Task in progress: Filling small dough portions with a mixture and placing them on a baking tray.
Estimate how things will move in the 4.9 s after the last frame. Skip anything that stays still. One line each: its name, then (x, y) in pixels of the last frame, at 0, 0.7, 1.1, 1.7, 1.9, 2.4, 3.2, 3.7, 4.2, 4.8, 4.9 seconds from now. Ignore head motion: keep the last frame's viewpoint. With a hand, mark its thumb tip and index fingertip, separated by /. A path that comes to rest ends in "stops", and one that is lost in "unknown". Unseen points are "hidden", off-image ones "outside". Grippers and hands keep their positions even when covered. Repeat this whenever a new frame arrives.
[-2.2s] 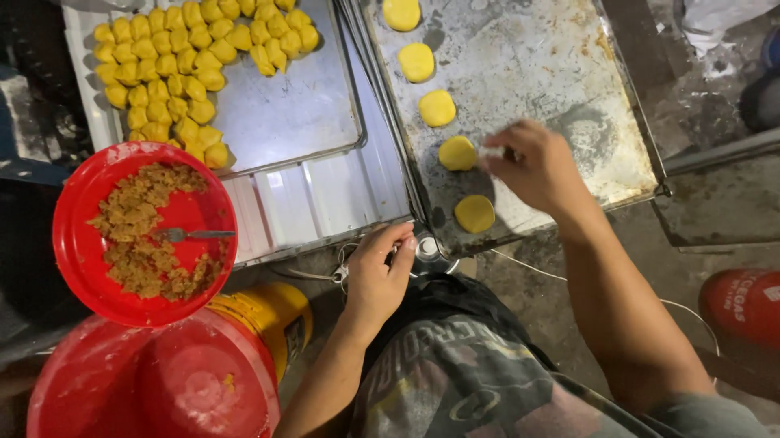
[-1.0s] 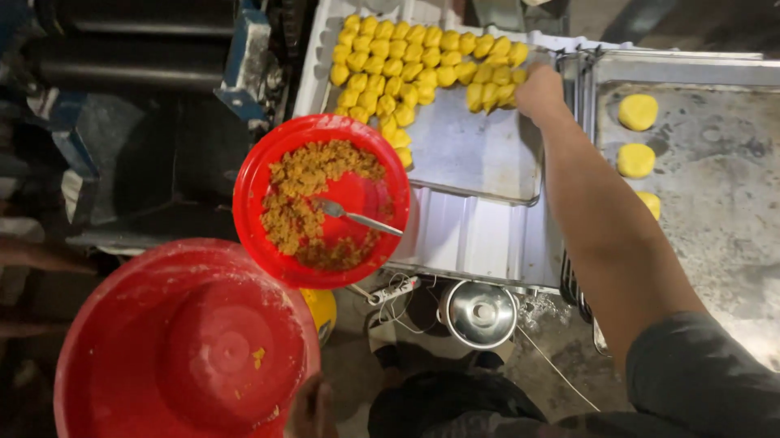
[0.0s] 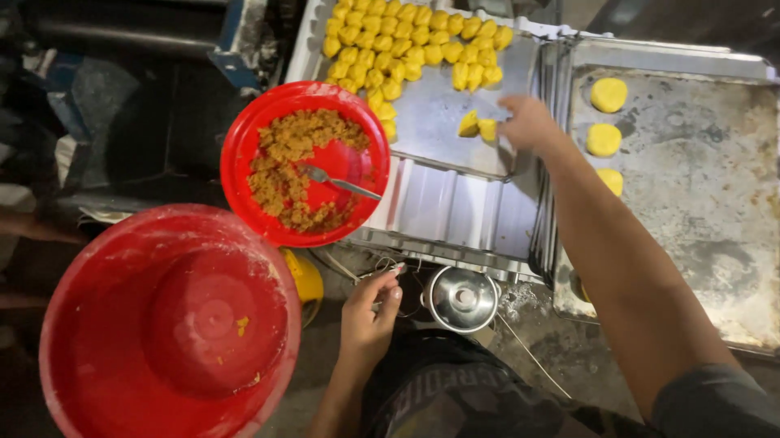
yellow dough portion: (489, 129) (492, 183) (385, 243) (289, 254) (293, 234) (343, 134) (339, 144) (330, 155) (344, 188) (300, 242) (306, 256)
left hand: (398, 295)/(395, 276) (439, 252)/(426, 212) (381, 237)/(390, 241) (278, 238)/(291, 242) (269, 227)/(290, 228) (243, 237)/(238, 229) (269, 235)/(259, 228) (275, 235)/(259, 226) (296, 197)/(289, 168) (315, 261)/(295, 213) (329, 280)/(304, 217)
right hand: (503, 130)/(500, 104) (487, 200)/(491, 168) (396, 253)/(395, 245) (322, 261)/(318, 245) (323, 230)/(320, 213) (356, 151)/(349, 144) (349, 158)/(349, 140) (340, 158)/(340, 137) (371, 167)/(360, 159) (347, 245)/(327, 204) (374, 266)/(342, 204)

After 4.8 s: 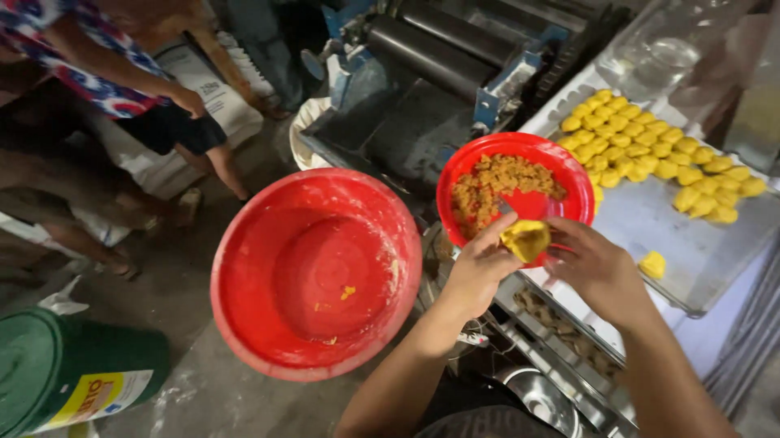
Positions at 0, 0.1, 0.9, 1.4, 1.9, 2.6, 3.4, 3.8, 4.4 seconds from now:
yellow dough portion: (525, 240) (536, 250) outside outside outside outside outside outside outside
left hand: (522, 262)/(519, 219) (528, 282)/(532, 225) outside outside outside outside outside (620, 399)/(618, 380) (611, 393)/(602, 376)
right hand: (545, 267)/(550, 226) (566, 295)/(576, 230) outside outside outside outside outside outside outside

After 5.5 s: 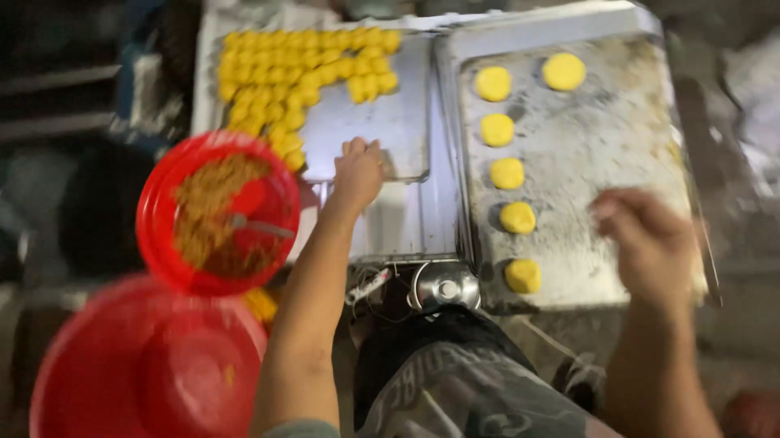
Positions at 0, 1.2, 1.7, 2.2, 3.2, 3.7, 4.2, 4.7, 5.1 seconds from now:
yellow dough portion: hidden (410, 245) (425, 239) (372, 244) (247, 181) (244, 135) (378, 182) (551, 262) (590, 265)
left hand: (385, 170)/(376, 154) (392, 231)/(392, 234) (298, 292)/(317, 242) (226, 302)/(245, 285) (242, 310)/(222, 294) unknown
right hand: (604, 208)/(607, 193) (441, 259)/(435, 249) (448, 246)/(439, 233) (380, 248)/(378, 230) (246, 188)/(244, 187) (234, 154)/(243, 143) (380, 184)/(387, 172) (552, 264)/(563, 250) (588, 266)/(611, 235)

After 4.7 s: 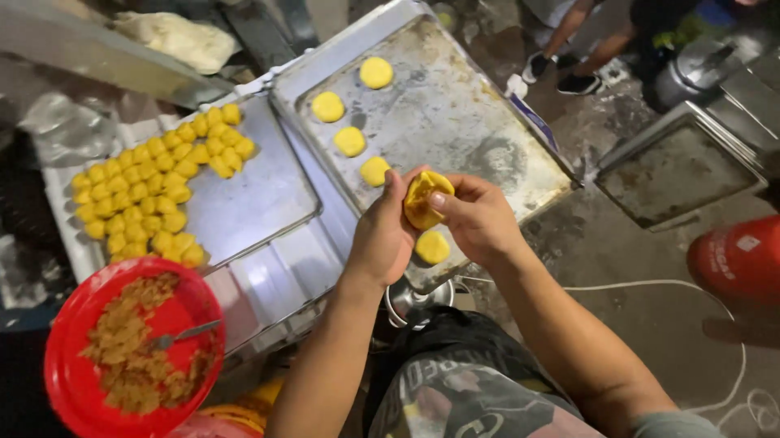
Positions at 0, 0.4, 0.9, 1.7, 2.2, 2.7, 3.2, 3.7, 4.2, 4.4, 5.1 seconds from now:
yellow dough portion: (427, 198) (461, 184) (511, 173) (523, 175) (489, 167) (495, 167) (490, 178) (488, 185) (417, 102) (404, 104) (404, 101)
left hand: (387, 171)/(424, 165) (440, 172)/(454, 160) (500, 162)/(488, 148) (513, 183)/(511, 170) (483, 182)/(484, 166) (497, 179)/(493, 168) (530, 218)/(496, 179) (491, 194)/(477, 188) (410, 205)/(386, 188) (375, 274)/(351, 256) (342, 313)/(324, 300)
right hand: (427, 199)/(432, 185) (459, 187)/(463, 155) (501, 179)/(506, 159) (524, 185)/(522, 168) (499, 173)/(495, 167) (518, 145)/(510, 130) (511, 151)/(507, 138) (513, 151)/(507, 136) (429, 95)/(432, 87) (413, 96)/(415, 89) (423, 79)/(418, 73)

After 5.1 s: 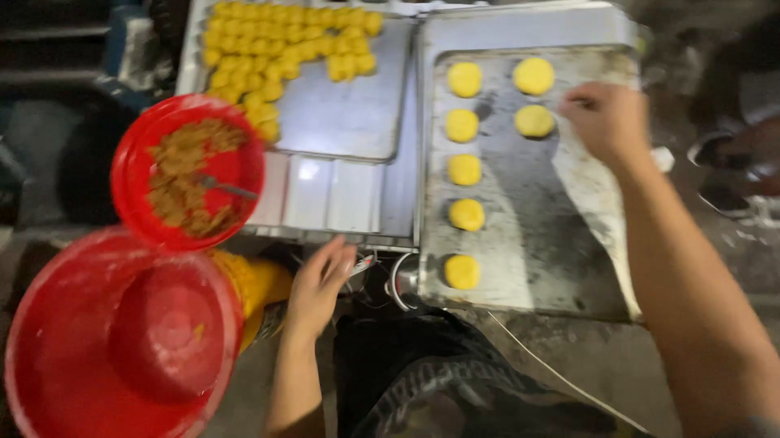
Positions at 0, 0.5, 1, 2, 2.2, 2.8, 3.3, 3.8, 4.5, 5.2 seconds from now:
yellow dough portion: (289, 68) hidden hidden (220, 233) (206, 213) (213, 133) (198, 127) (449, 181) (612, 271) (574, 252)
left hand: (345, 265)/(340, 243) (288, 73)/(275, 49) (280, 43)/(277, 34) (225, 209)/(233, 216) (181, 220)/(199, 209) (149, 240)/(152, 235) (139, 193)/(115, 182) (418, 199)/(454, 163) (587, 281)/(599, 256) (561, 262)/(570, 239)

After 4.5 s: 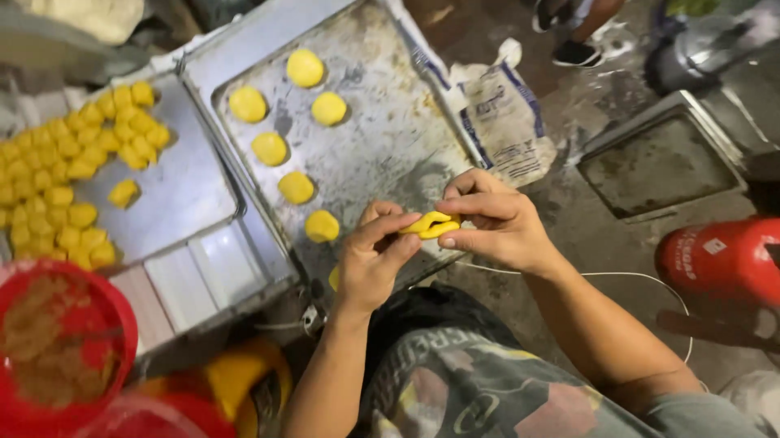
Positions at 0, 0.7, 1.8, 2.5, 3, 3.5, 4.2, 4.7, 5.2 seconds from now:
yellow dough portion: (430, 225) (423, 210) (421, 227) (423, 233) (423, 233) (399, 187) (367, 162) (331, 126) (339, 122)
stained metal baking tray: (353, 144) (353, 144) (353, 144) (361, 162) (343, 130) (336, 128) stops
left hand: (423, 242)/(420, 215) (422, 222)/(418, 198) (460, 277)/(437, 229) (322, 312)/(317, 304) (303, 292)/(284, 278) (397, 188)/(384, 194) (355, 169)/(357, 167) (304, 203)/(289, 191) (383, 155)/(346, 121)
right hand: (442, 243)/(439, 209) (432, 211)/(428, 207) (451, 193)/(447, 183) (501, 214)/(506, 196) (482, 176)/(485, 164) (419, 193)/(416, 176) (373, 156)/(380, 139) (342, 117)/(341, 110) (388, 140)/(387, 128)

